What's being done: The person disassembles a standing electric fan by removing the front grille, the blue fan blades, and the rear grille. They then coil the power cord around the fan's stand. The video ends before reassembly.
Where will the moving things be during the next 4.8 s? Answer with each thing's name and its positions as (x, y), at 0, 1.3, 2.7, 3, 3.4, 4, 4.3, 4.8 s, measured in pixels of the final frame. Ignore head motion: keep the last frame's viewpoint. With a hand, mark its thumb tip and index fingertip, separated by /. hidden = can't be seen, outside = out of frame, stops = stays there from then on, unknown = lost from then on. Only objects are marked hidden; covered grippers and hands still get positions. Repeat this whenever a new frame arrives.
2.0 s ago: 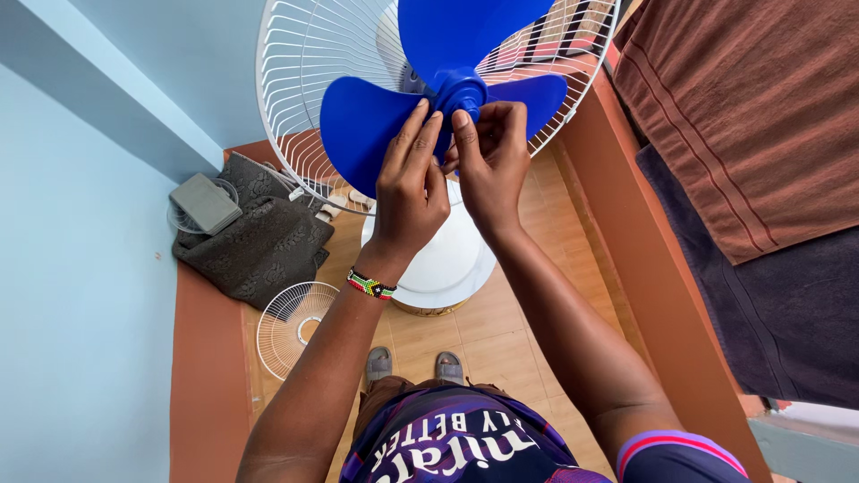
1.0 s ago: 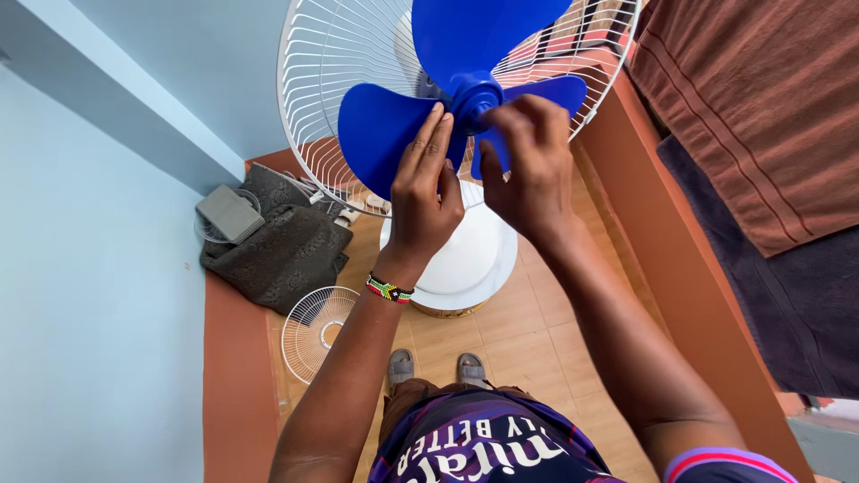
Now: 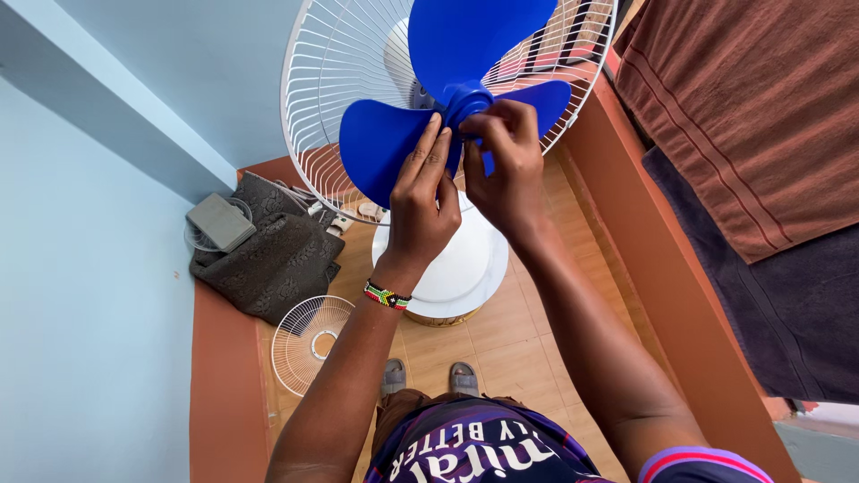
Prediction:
blue blade cap: (472, 110) (474, 129) outside outside outside hidden hidden hidden
blue three-blade fan propeller: (460, 98) (466, 101) hidden hidden hidden (435, 236) (502, 178) (500, 153)
left hand: (439, 170)/(447, 125) (442, 168)/(446, 123) outside outside outside (368, 327)/(358, 307) (481, 180)/(467, 114) (478, 113)/(463, 104)
right hand: (470, 137)/(470, 120) (495, 125)/(479, 139) outside outside outside (406, 283)/(407, 279) (515, 182)/(553, 152) (496, 166)/(518, 122)

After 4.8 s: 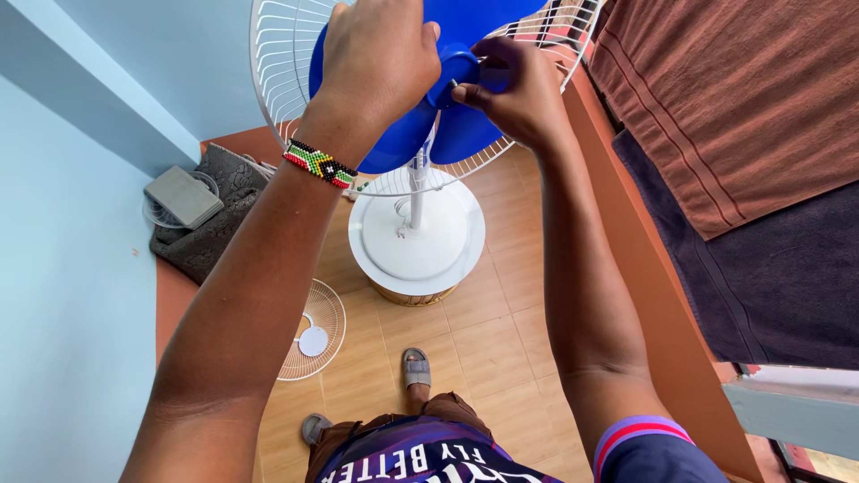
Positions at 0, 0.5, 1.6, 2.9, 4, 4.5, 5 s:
blue three-blade fan propeller: (452, 74) (458, 72) (340, 222) (226, 305) (258, 343) (290, 340) (290, 340)
left hand: (430, 32)/(416, 22) (443, 24)/(426, 20) (226, 181)/(234, 186) (167, 354)/(143, 336) (225, 362)/(213, 347) (199, 364)/(197, 350) (319, 330)/(314, 307)
right hand: (453, 96)/(474, 50) (455, 91)/(474, 63) (355, 218)/(357, 197) (165, 322)/(174, 314) (215, 329)/(220, 330) (205, 314)/(208, 310) (378, 286)/(383, 278)

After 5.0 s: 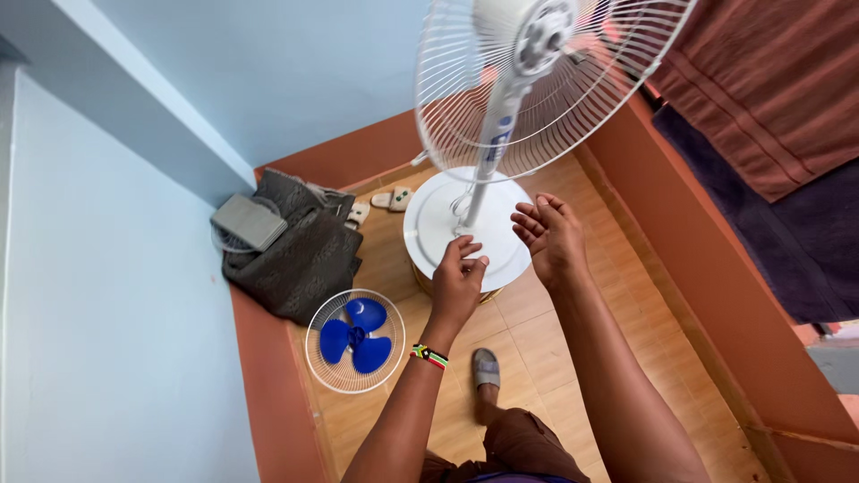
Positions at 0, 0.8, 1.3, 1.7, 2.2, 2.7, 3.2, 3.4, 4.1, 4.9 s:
white plastic lock nut: (549, 39) (549, 39) (549, 39) (549, 39) (552, 43) (540, 53) (546, 49) (542, 53) (557, 54) (562, 36)
white rear wire grille: (544, 40) (544, 40) (544, 40) (583, 52) (551, 36) (547, 43) (562, 41) (563, 40) (579, 40) (600, 27)
left hand: (485, 260)/(472, 239) (540, 160)/(537, 152) (542, 169)/(536, 172) (565, 149)/(551, 146) (546, 139)/(530, 153) (554, 146)/(526, 155) (543, 165)/(534, 154) (543, 169)/(537, 157) stops
right hand: (544, 201)/(541, 198) (598, 162)/(598, 155) (615, 174)/(606, 174) (652, 70)/(716, 18) (606, 49)/(627, 5) (586, 55)/(614, 20) (594, 51)/(615, 20) (591, 55)/(610, 24) (611, 52)/(641, 11) (624, 64)/(618, 54)

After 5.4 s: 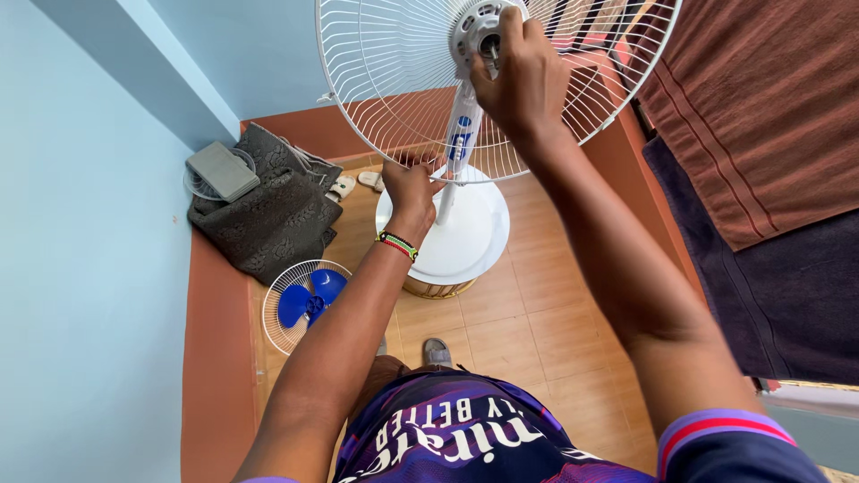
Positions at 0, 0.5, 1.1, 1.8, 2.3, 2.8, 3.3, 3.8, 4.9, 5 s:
white plastic lock nut: (489, 44) (499, 43) (482, 41) (542, 73) (583, 95) (630, 108) (602, 181) (277, 340) outside outside
white rear wire grille: (487, 38) (501, 40) (489, 38) (532, 86) stops
left hand: (431, 168)/(422, 158) (431, 166)/(424, 156) (430, 171)/(423, 157) (463, 213)/(462, 224) (541, 114)/(551, 87) (554, 110)/(554, 84) (533, 162)/(540, 151) (304, 268)/(296, 251) outside outside
right hand: (478, 59)/(512, 16) (491, 79)/(481, 71) (493, 62)/(491, 29) (526, 105)/(553, 72) (548, 104)/(588, 73) (551, 117)/(603, 96) (589, 152)/(554, 165) (343, 274)/(341, 226) outside outside

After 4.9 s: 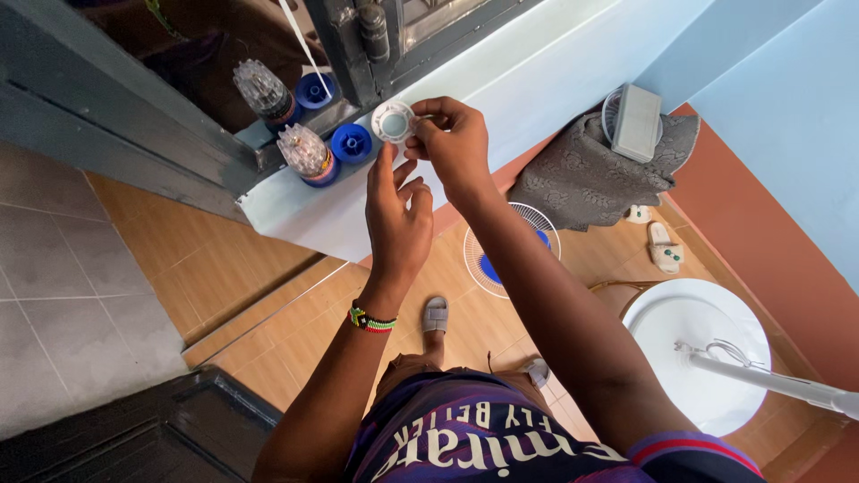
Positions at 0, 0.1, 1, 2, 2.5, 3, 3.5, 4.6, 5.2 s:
white plastic lock nut: (393, 122) (393, 118) hidden hidden outside outside outside hidden hidden
white rear wire grille: outside outside outside outside (738, 358) (769, 294) (767, 294) (731, 269) (766, 270)
left hand: (419, 186)/(391, 135) (421, 186)/(394, 137) outside outside (755, 359)/(764, 342) outside outside (773, 304)/outside (819, 328)/(856, 308)
right hand: (414, 119)/(409, 110) (421, 116)/(415, 111) outside outside outside (784, 321)/(793, 330) (731, 304)/(792, 298) outside (757, 315)/(813, 303)

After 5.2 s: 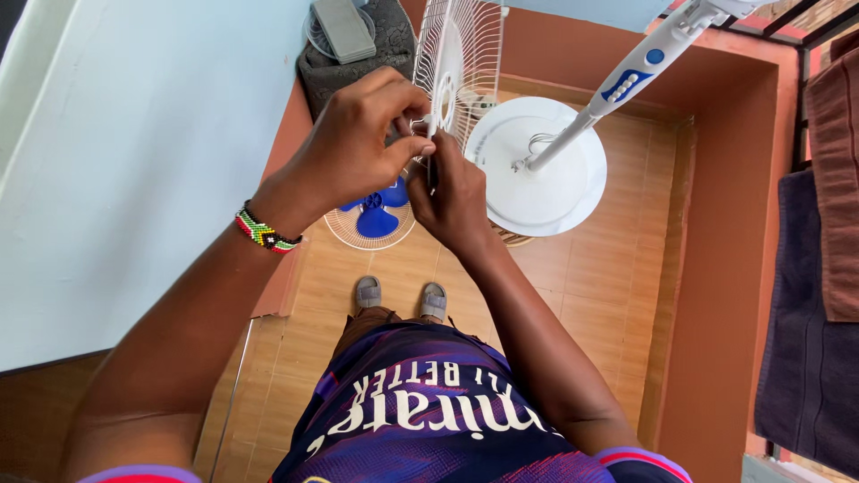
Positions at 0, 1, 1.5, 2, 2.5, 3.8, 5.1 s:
white rear wire grille: (454, 101) (469, 100) (468, 110) (429, 76) (394, 17) (361, 194) (395, 206)
left hand: (428, 146)/(420, 115) (414, 57)/(385, 11) (422, 178)/(405, 122) (379, 133)/(370, 118) (387, 154)/(361, 112) (352, 232)/(353, 233) (480, 250)/(485, 249)
right hand: (417, 165)/(422, 127) (413, 193)/(415, 154) (472, 49)/(460, 52) (390, 186)/(390, 170) (442, 162)/(449, 146) (386, 233)/(390, 227) (507, 200)/(501, 202)

